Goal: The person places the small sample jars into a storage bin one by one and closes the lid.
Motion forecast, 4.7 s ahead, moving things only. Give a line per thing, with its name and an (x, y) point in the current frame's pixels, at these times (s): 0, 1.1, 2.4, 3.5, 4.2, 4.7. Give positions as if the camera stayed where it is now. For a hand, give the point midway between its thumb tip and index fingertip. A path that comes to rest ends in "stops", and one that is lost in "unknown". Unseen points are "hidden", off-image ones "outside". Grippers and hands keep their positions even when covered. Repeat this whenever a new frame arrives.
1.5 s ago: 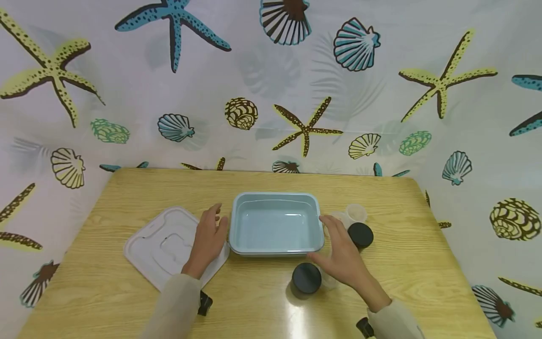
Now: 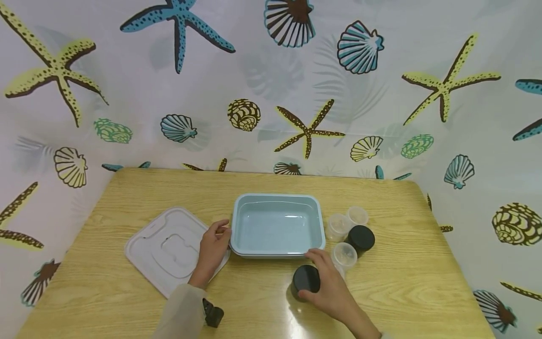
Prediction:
small jar with black lid: (306, 282) (305, 284) (303, 285) (302, 281) (299, 276) (297, 264)
right hand: (285, 264) (286, 271) (284, 272) (282, 269) (280, 265) (277, 254)

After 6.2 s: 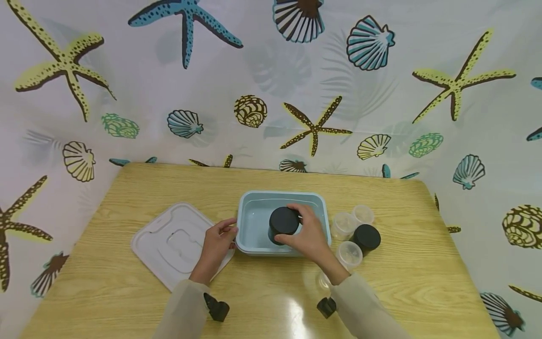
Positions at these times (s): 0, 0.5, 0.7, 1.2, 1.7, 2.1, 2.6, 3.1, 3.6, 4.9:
small jar with black lid: (283, 224) (276, 223) (275, 224) (268, 225) (261, 228) (259, 229) stops
right hand: (265, 216) (260, 215) (258, 215) (251, 217) (246, 220) stops

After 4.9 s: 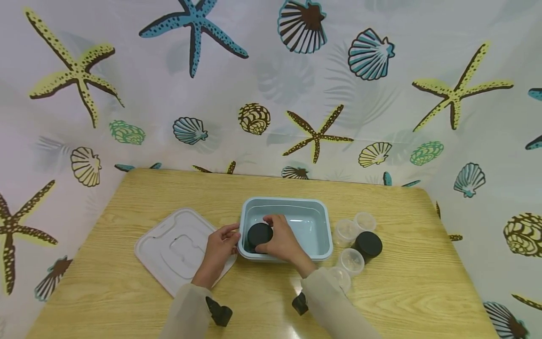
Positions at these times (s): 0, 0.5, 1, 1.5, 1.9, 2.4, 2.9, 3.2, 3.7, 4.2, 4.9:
right hand: (247, 227) (255, 226) (264, 231) (273, 236) (282, 238) (296, 243) (307, 247) (312, 251) (315, 259) stops

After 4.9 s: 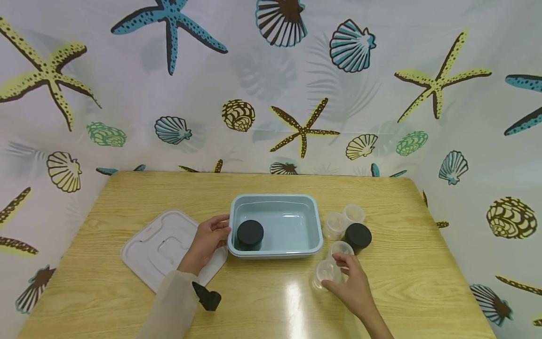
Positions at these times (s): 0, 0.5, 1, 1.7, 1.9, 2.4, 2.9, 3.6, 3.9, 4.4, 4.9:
small clear plastic jar: (326, 275) (326, 275) (325, 277) (324, 277) (324, 278) (323, 278) (323, 278) (324, 275) (322, 268) (317, 252) (315, 240)
right hand: (307, 258) (307, 259) (303, 263) (301, 263) (301, 263) (302, 265) (302, 264) (302, 264) (301, 258) (298, 244) (294, 232)

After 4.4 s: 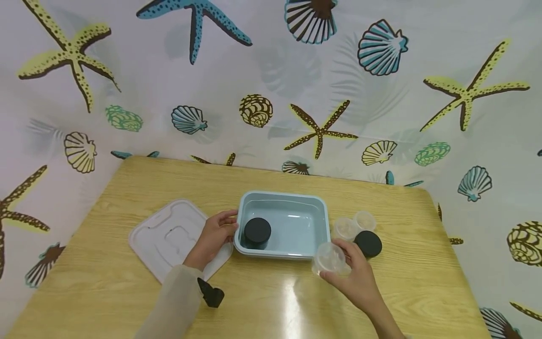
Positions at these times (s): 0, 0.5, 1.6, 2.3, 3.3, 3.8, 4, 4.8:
small clear plastic jar: (329, 259) (327, 246) (307, 223) (292, 216) (280, 212) (277, 214) (276, 215) (272, 216)
right hand: (307, 247) (304, 234) (287, 216) (273, 209) (261, 206) (259, 207) stops

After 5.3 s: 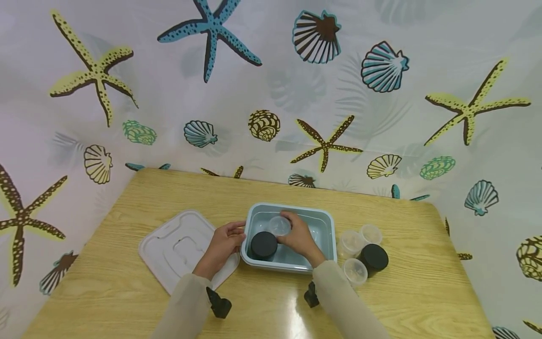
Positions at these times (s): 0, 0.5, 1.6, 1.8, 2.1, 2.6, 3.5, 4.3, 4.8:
right hand: (263, 220) (265, 219) (270, 221) (270, 220) (268, 221) (263, 220) (267, 219) (287, 219) (295, 223)

